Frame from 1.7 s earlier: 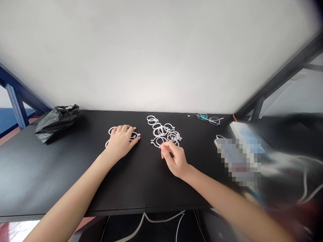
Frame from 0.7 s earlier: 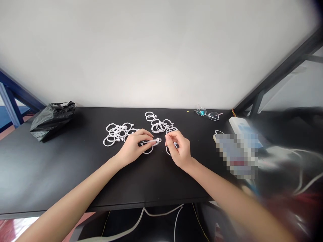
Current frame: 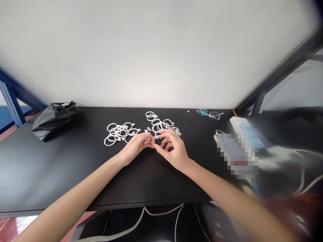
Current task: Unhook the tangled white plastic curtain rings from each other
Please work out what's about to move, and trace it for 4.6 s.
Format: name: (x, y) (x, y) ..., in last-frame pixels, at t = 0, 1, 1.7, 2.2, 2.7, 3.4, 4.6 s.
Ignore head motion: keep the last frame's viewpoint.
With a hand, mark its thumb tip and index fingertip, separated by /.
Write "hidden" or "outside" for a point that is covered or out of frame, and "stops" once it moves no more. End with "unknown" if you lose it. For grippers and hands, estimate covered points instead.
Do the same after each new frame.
white plastic curtain ring: (150, 136) (146, 129) (153, 142) (149, 143) (147, 147) (144, 137) (126, 133)
white plastic curtain ring: (160, 136) (160, 145) stops
left hand: (150, 132)/(144, 145) (146, 128)/(146, 138) (159, 147)/(159, 136) (155, 145)/(153, 142) (153, 149)/(151, 146) (151, 143)/(148, 136) (157, 148)/(160, 136)
right hand: (156, 146)/(159, 140) (156, 148)/(160, 152) (162, 141)/(158, 139) (159, 144)/(156, 142) (157, 150)/(161, 156) (161, 144)/(163, 147) (159, 145)/(158, 147)

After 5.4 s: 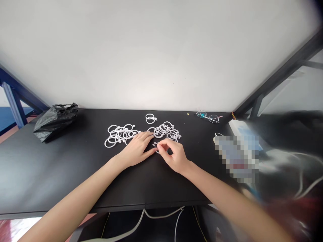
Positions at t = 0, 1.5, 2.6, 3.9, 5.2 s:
white plastic curtain ring: (152, 132) (157, 141) (152, 140) (152, 144) (153, 144)
left hand: (156, 149)/(156, 138) (152, 150)/(154, 151) (152, 144)/(153, 146) (154, 147)/(154, 147) (157, 147)/(162, 141)
right hand: (159, 147)/(158, 149) (158, 147)/(156, 137) (159, 144)/(157, 140) (163, 140)/(161, 140) (159, 146)/(155, 145)

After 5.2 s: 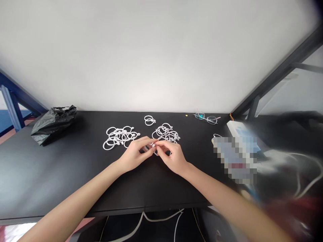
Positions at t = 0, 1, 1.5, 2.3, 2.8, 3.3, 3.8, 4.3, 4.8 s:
white plastic curtain ring: (152, 146) (154, 155) (153, 157) (155, 155) (154, 147) (148, 147) stops
left hand: (156, 149)/(161, 143) (154, 149)/(158, 141) (155, 154)/(156, 142) (156, 155)/(157, 143) (158, 153)/(159, 144) (154, 150)/(157, 149) (154, 147)/(156, 151) (154, 148)/(150, 151) (156, 150)/(153, 148)
right hand: (158, 147)/(153, 147) (157, 148)/(155, 147) (155, 150)/(154, 151) (156, 150)/(154, 150) (161, 144)/(160, 145) (158, 150)/(161, 155) (156, 152)/(162, 158) (154, 155)/(162, 161) (156, 152)/(160, 158)

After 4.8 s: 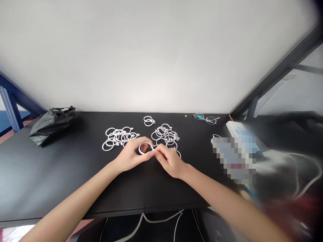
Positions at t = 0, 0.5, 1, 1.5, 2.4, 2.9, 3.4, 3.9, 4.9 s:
white plastic curtain ring: (157, 151) (157, 151) (157, 150) (159, 143) (155, 148) (154, 150) (154, 151) (141, 134) (134, 132)
white plastic curtain ring: (145, 149) (136, 136) (133, 137) hidden hidden hidden hidden hidden hidden
left hand: (155, 151)/(152, 149) (143, 138)/(140, 135) (138, 138)/(135, 133) (145, 137)/(147, 133) (154, 148)/(159, 144) (157, 156)/(159, 147) (159, 156)/(157, 153) (145, 137)/(143, 132) (145, 141)/(149, 133)
right hand: (155, 153)/(159, 159) (155, 150)/(158, 153) (155, 153)/(155, 156) (160, 146)/(158, 146) (158, 149)/(154, 147) (161, 146)/(166, 152) (161, 146)/(169, 159) (165, 143)/(166, 151) (158, 146)/(157, 148)

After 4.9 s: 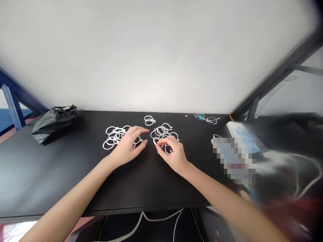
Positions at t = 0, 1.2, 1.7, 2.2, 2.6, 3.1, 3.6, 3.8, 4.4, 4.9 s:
white plastic curtain ring: (157, 143) (152, 146) (150, 149) (150, 150) (139, 138) (134, 136) hidden hidden hidden hidden
white plastic curtain ring: (155, 134) (155, 134) (155, 134) (155, 134) (155, 134) (155, 134) (157, 144) (156, 142) (153, 141) (155, 148)
left hand: (146, 140)/(149, 132) (153, 143)/(156, 145) (152, 144)/(151, 151) (153, 145)/(151, 154) (146, 137)/(141, 140) (139, 136)/(136, 132) (147, 140)/(148, 135) (149, 140)/(151, 138) (155, 144)/(159, 139) (158, 154)/(162, 143)
right hand: (159, 145)/(158, 147) (159, 146)/(157, 148) (157, 149)/(162, 158) (157, 150)/(159, 159) (157, 147)/(161, 153) (155, 148)/(153, 146) (157, 148)/(155, 151) (156, 146)/(156, 150) (155, 151)/(152, 155) (159, 145)/(158, 143)

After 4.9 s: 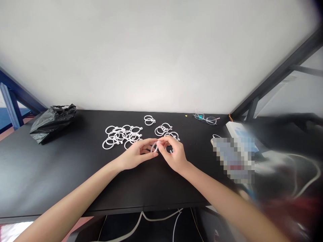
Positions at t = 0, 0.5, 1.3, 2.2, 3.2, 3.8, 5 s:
white plastic curtain ring: (155, 147) (149, 144) (147, 150) (143, 142) (139, 140) stops
white plastic curtain ring: hidden hidden (160, 131) (160, 131) (160, 139) (160, 140) (152, 140)
left hand: (158, 154)/(162, 142) (155, 145)/(158, 139) (154, 145)/(147, 156) (150, 140)/(146, 149) (139, 136)/(139, 129) (137, 139)/(143, 132) (154, 141)/(160, 143)
right hand: (159, 144)/(158, 143) (157, 146)/(156, 147) (155, 153)/(160, 162) (160, 145)/(162, 153) (159, 145)/(159, 144) (159, 142)/(159, 146) (155, 149)/(152, 153)

